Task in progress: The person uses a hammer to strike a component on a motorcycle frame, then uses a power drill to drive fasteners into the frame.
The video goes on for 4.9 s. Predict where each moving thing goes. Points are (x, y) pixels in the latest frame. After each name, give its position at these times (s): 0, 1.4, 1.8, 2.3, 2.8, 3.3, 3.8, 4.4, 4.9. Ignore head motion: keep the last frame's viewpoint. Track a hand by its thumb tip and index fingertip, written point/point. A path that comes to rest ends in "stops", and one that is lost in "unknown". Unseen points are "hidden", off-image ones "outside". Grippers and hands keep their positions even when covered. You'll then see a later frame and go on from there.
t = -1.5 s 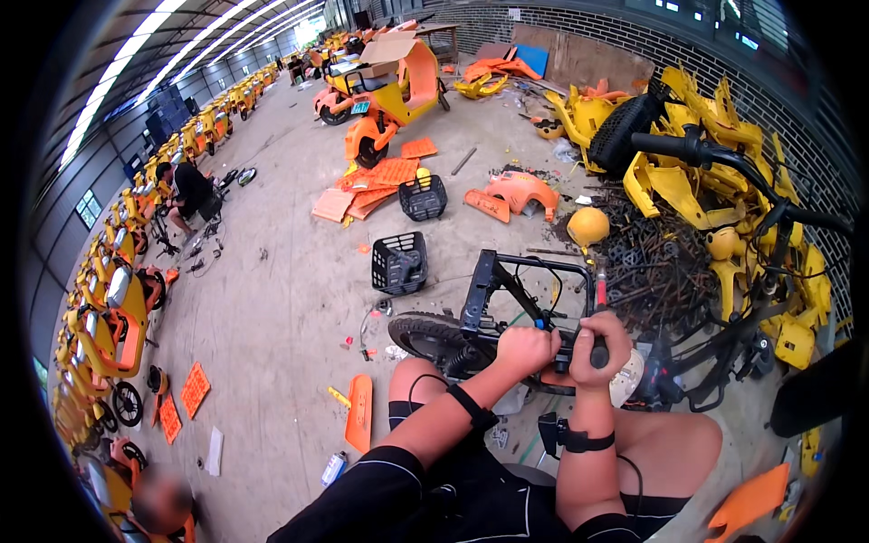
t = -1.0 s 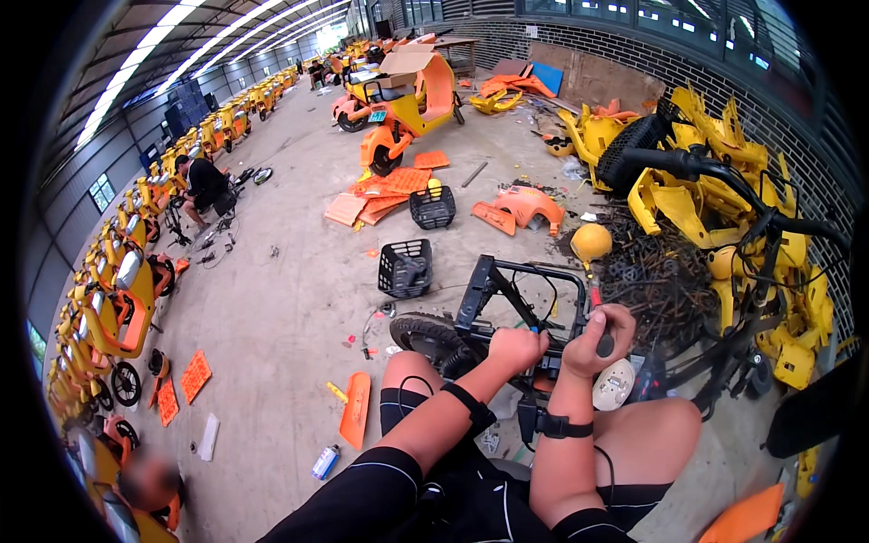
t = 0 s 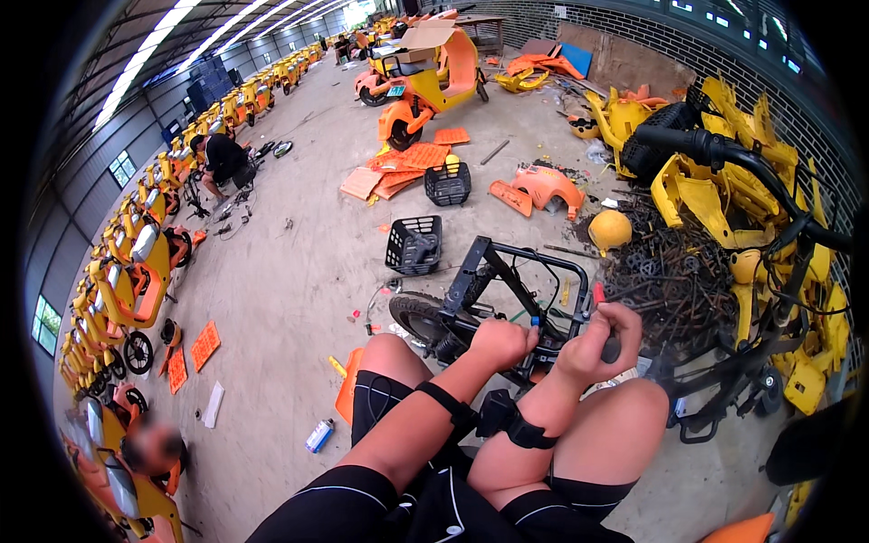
left hand: (531, 337)/(517, 341) (541, 334)/(520, 348) (541, 334)/(520, 349) (541, 334)/(521, 350) (541, 334)/(521, 348) (542, 335)/(523, 347) (546, 334)/(524, 347) (543, 363)/(527, 362) (529, 361)/(517, 352)
right hand: (601, 318)/(603, 306) (612, 315)/(614, 312) (612, 315)/(617, 313) (613, 321)/(616, 310) (604, 331)/(605, 322) (608, 326)/(605, 319) (604, 325)/(601, 317) (607, 332)/(607, 324) (605, 324)/(616, 314)

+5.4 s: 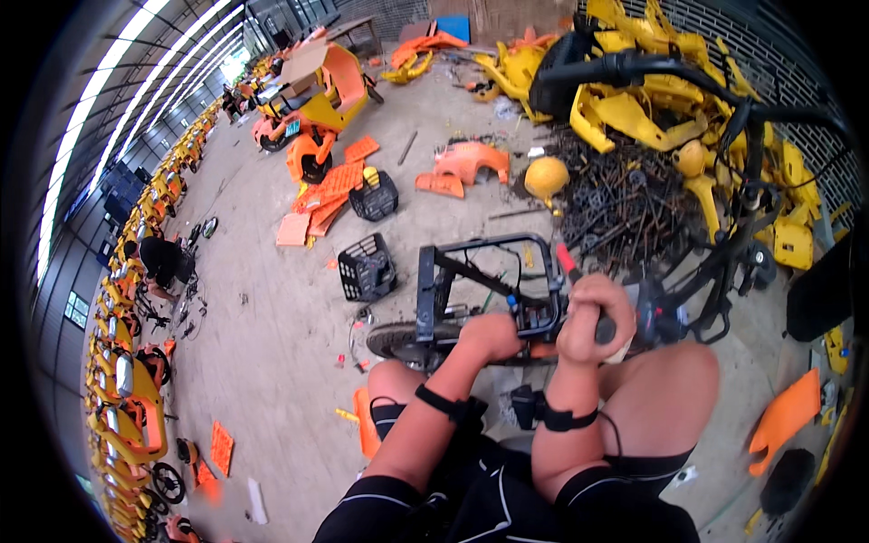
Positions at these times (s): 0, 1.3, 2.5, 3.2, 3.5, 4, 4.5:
claw hammer with red and black handle: (568, 263) (579, 270) (619, 262) (582, 263) (574, 261) stops
right hand: (586, 292)/(580, 295) (607, 289)/(612, 287) (595, 279)/(584, 291) (610, 279)/(581, 290) (615, 272)/(588, 293) (608, 270)/(588, 293) (600, 264)/(584, 286)

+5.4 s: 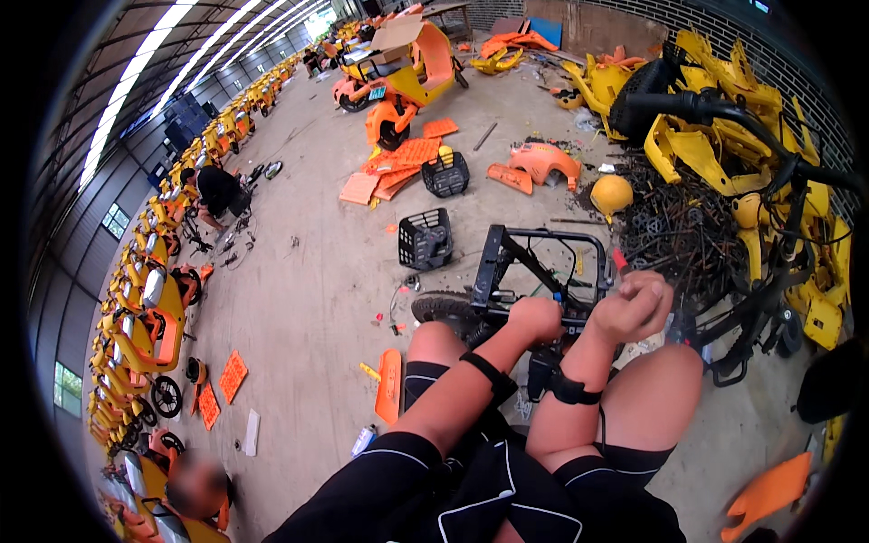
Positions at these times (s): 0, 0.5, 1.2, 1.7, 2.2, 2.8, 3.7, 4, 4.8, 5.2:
claw hammer with red and black handle: (621, 262) (612, 269) (607, 275) (612, 274) (615, 276) (590, 319) (634, 273) (621, 284) (612, 276) (618, 280)
right hand: (656, 282)/(636, 292) (633, 293)/(617, 303) (671, 291)/(649, 307) (667, 298)/(648, 304) (667, 296)/(656, 290) (622, 293)/(608, 310) (681, 278)/(660, 285) (643, 300)/(629, 303) (617, 267)/(618, 274) (635, 286)/(635, 281)

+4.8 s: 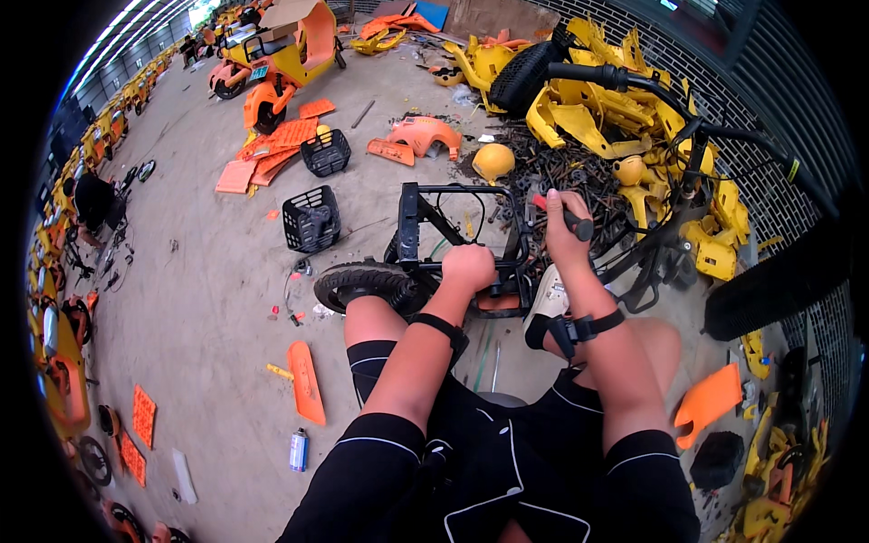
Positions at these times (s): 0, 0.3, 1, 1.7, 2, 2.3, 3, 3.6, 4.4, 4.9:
claw hammer with red and black handle: (545, 205) (553, 207) (545, 206) (540, 198) (550, 199) (555, 196) (605, 135) (579, 163) (552, 180) (546, 199)
right hand: (550, 196)/(549, 203) (570, 210)/(567, 207) (552, 217)/(549, 216) (572, 220)/(583, 204) (595, 208)/(592, 203) (595, 207)/(595, 197) (653, 145)/(658, 139) (633, 162)/(640, 156) (582, 182)/(590, 179) (568, 243)/(577, 241)

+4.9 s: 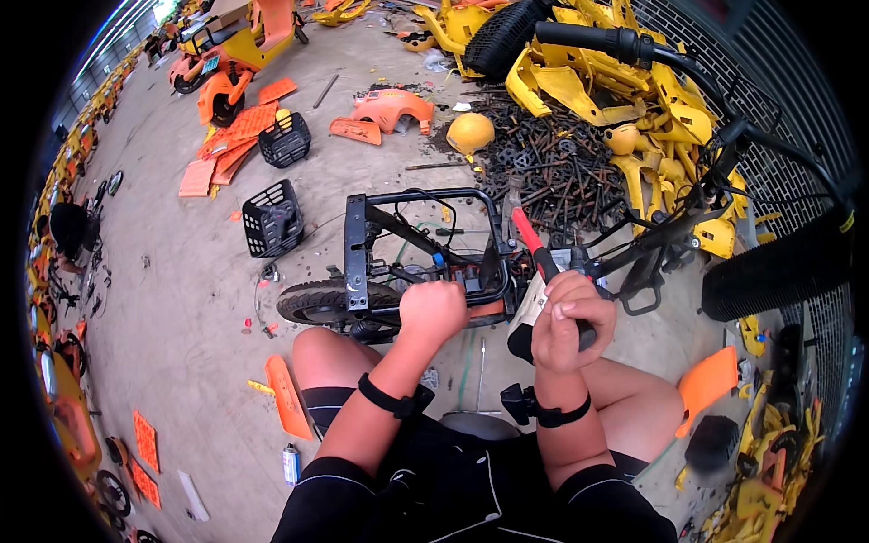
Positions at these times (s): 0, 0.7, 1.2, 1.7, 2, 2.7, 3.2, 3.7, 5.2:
claw hammer with red and black handle: (531, 239) (526, 221) (532, 211) (537, 214) (533, 213) (525, 209) (539, 227) (537, 266) (564, 287)
right hand: (560, 307)/(573, 307) (558, 286)/(568, 279) (570, 265)/(581, 258) (569, 245)/(569, 242) (565, 223)/(561, 219) (577, 193)/(568, 187) (600, 241)/(603, 224) (538, 332)/(534, 328) (549, 305)/(541, 312)

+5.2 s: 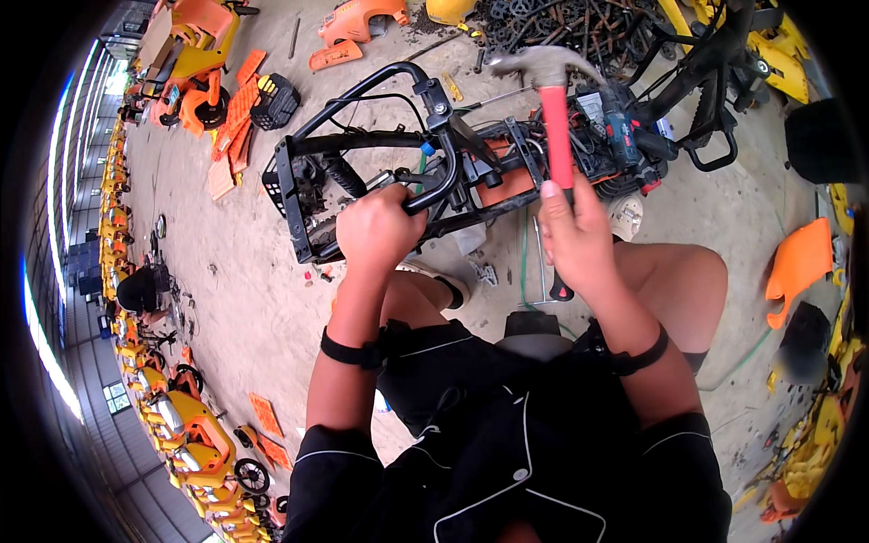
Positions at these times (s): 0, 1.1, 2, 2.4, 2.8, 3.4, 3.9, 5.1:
claw hammer with red and black handle: (559, 156) (619, 154) (573, 203) (547, 241) (550, 212) (551, 174) (546, 145) (515, 287)
left hand: (414, 204)/(404, 203) (422, 202)/(406, 195) (408, 205)/(401, 214) (407, 203)/(397, 218) (408, 203)/(398, 219) (429, 201)/(417, 202) (396, 219)/(381, 209) (397, 223)/(390, 221)
right hand: (538, 190)/(536, 199) (602, 175)/(591, 196) (567, 216)/(569, 225) (541, 259)/(544, 267) (541, 241)/(544, 236) (562, 206)/(585, 196) (570, 180)/(598, 176) (525, 281)/(535, 255)

